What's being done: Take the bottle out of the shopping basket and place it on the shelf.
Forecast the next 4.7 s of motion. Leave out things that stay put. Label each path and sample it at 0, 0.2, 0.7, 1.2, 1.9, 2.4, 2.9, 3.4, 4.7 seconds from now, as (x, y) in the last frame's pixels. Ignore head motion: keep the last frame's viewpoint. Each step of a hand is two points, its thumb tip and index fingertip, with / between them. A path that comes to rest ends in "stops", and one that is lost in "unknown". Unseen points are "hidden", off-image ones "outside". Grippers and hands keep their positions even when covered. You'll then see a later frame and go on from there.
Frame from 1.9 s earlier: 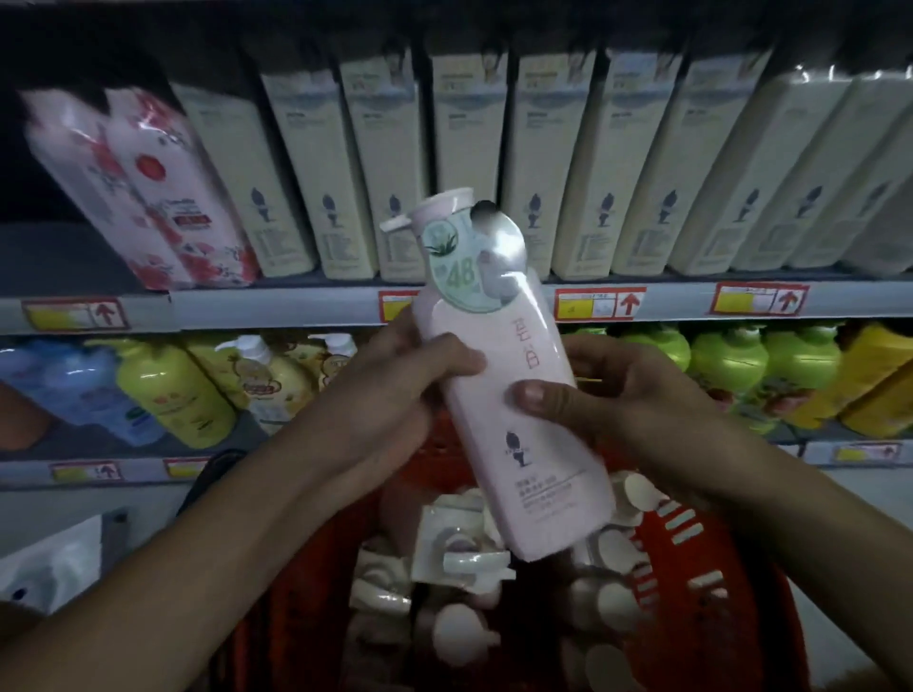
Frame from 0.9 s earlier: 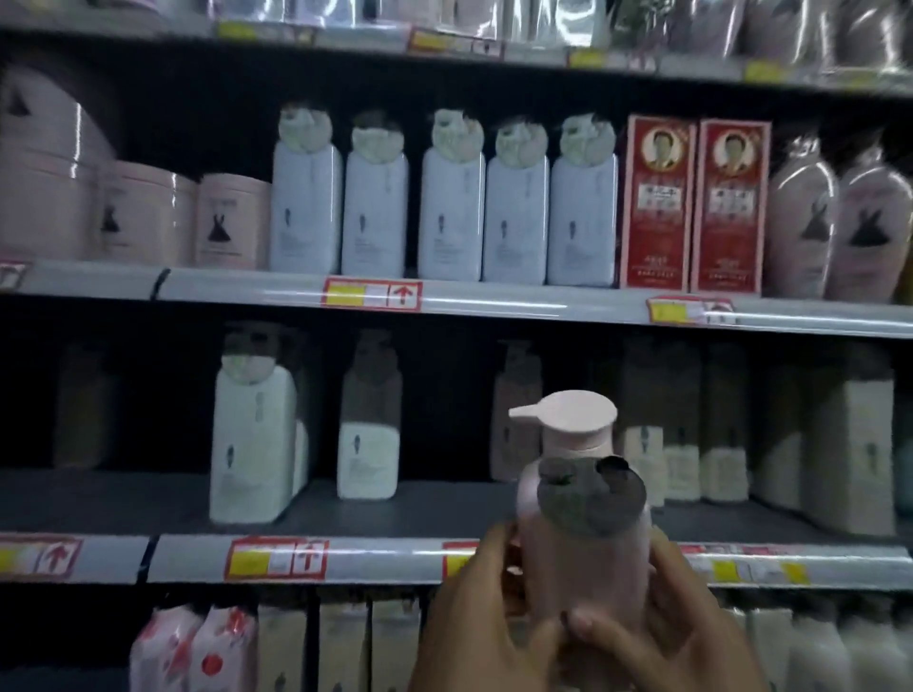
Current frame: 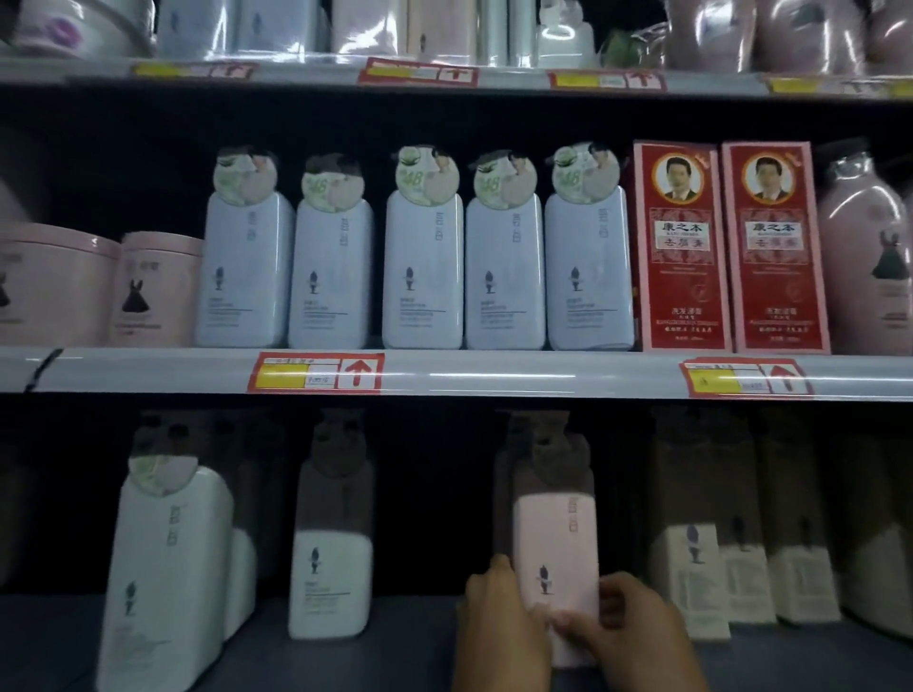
pink pump bottle: (555, 549) (546, 532) (550, 545) hidden hidden hidden hidden hidden hidden
pink pump bottle: hidden hidden hidden hidden hidden outside outside outside (567, 563)
left hand: (537, 598)/(518, 563) (529, 586)/(516, 561) (547, 620)/(533, 578) unknown
right hand: (545, 627)/(580, 599) (542, 600)/(570, 584) (580, 687)/(582, 661) unknown

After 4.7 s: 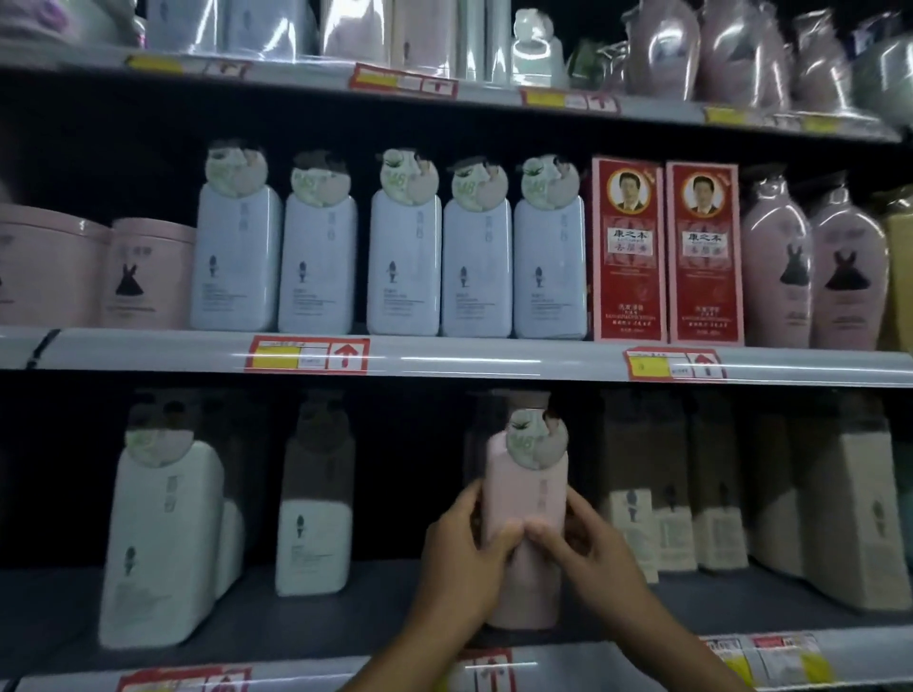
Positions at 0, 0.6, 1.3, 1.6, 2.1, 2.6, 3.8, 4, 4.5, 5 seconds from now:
pink pump bottle: outside outside outside outside outside outside outside outside outside (400, 511)
left hand: (522, 532)/(512, 489) (534, 563)/(494, 485) outside outside outside outside outside outside outside (373, 566)/(365, 492)
right hand: (531, 526)/(535, 482) (536, 553)/(547, 521) outside outside outside outside outside outside outside (399, 547)/(402, 512)

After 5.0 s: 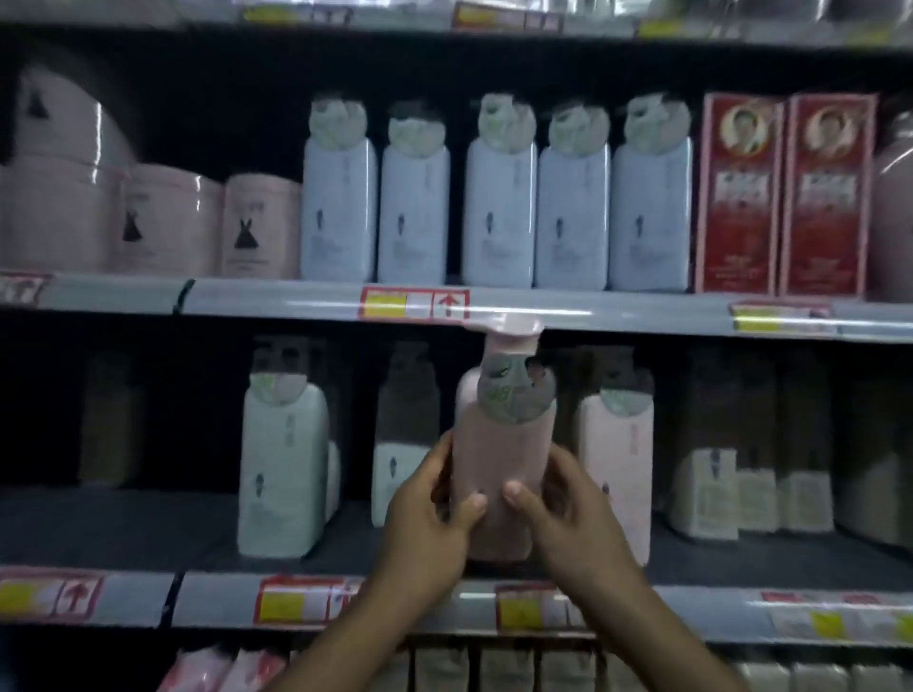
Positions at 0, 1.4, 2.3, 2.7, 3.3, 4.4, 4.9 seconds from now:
left hand: (477, 497)/(466, 431) (487, 483)/(469, 471) outside outside outside outside outside
right hand: (506, 480)/(509, 449) (506, 477)/(523, 471) outside outside outside outside outside

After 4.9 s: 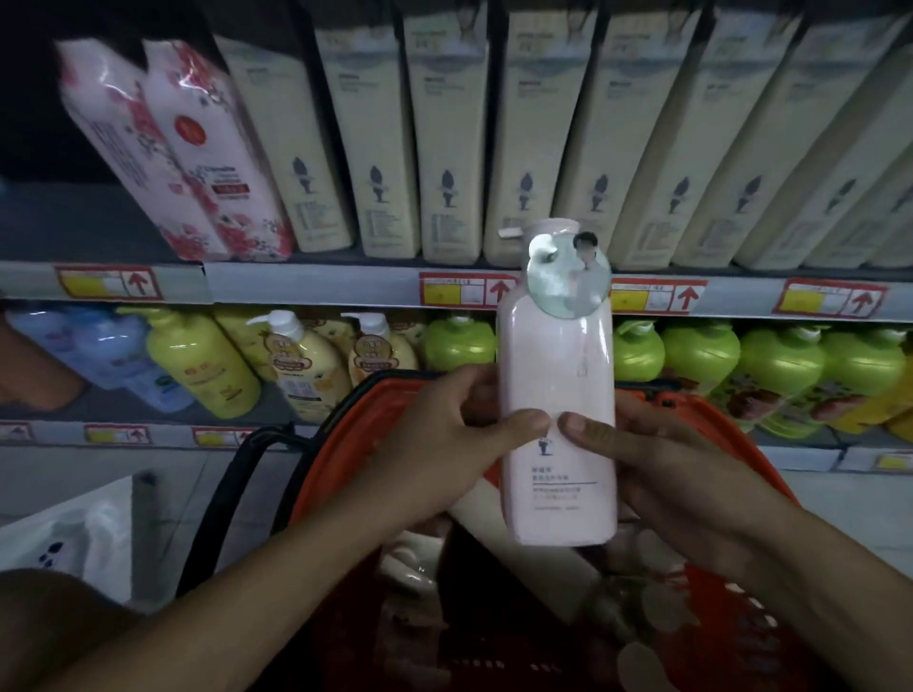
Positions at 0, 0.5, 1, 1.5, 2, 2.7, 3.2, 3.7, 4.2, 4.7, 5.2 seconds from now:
pink pump bottle: (558, 392) (627, 264) hidden outside outside hidden hidden hidden hidden hidden hidden
cream pump bottle: (646, 497) (646, 497) (646, 497) (646, 497) (646, 497) (646, 497) (646, 497) (646, 497) (626, 505) (613, 473) (481, 435)
left hand: (542, 418)/(529, 373) (548, 359)/(542, 230) unknown
right hand: (567, 430)/(547, 400) (606, 327)/(595, 275) unknown

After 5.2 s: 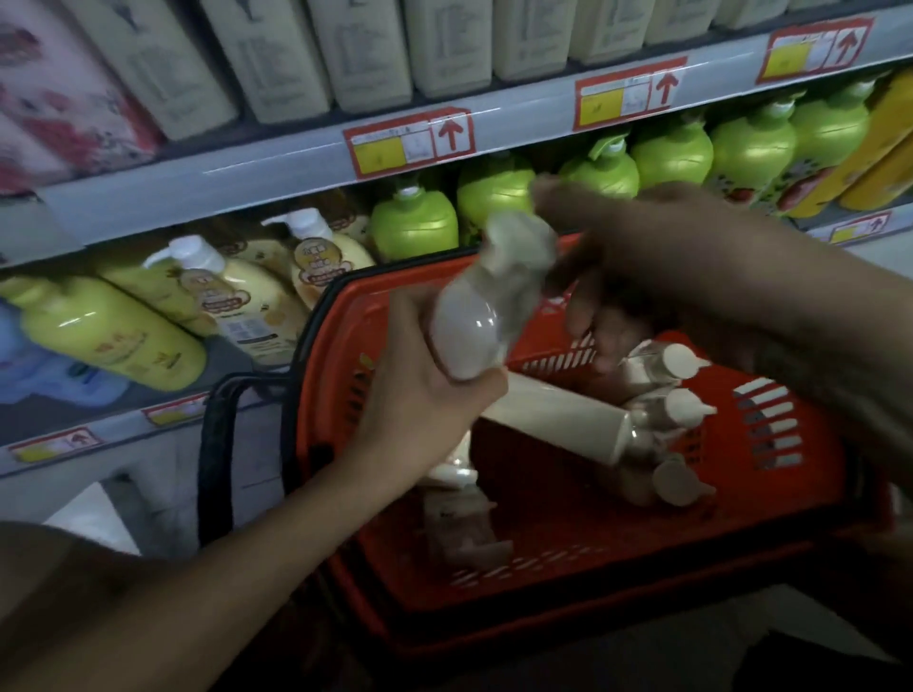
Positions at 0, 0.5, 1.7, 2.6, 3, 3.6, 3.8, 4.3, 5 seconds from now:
cream pump bottle: (488, 300) (264, 532) hidden hidden hidden hidden hidden hidden hidden
left hand: (503, 371)/(459, 299) (310, 476)/(327, 370) unknown
right hand: (524, 180)/(545, 281) (346, 491)/(351, 433) unknown

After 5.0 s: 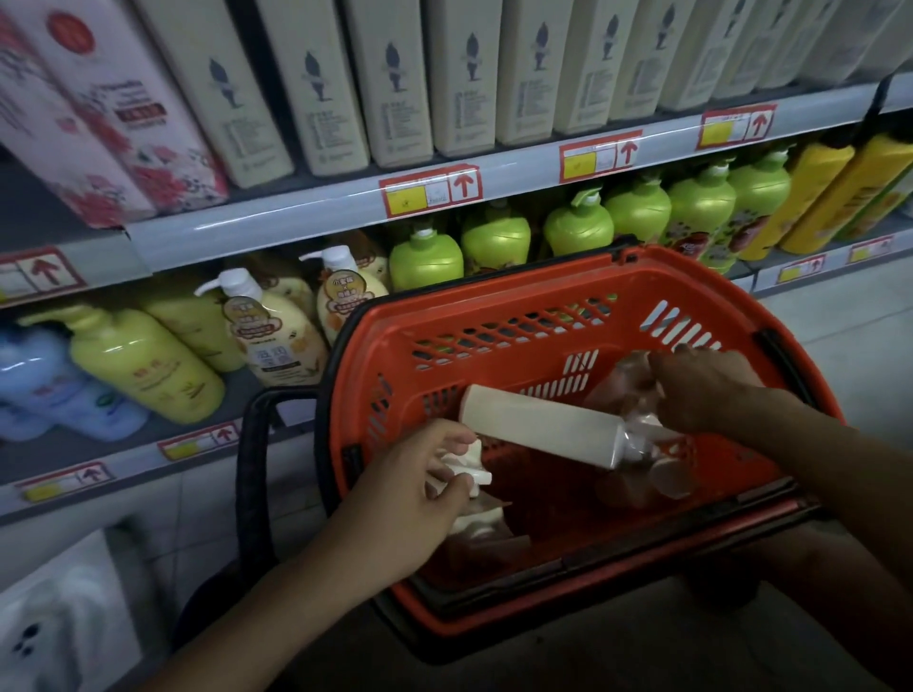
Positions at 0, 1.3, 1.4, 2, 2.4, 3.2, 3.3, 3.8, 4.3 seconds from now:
cream pump bottle: (649, 425) (409, 345) (401, 304) hidden hidden hidden hidden hidden hidden
left hand: (472, 475)/(484, 440) (399, 314)/(419, 275) (384, 340)/(376, 279) unknown
right hand: (651, 398)/(651, 373) (458, 383)/(435, 341) (450, 364)/(428, 323) unknown

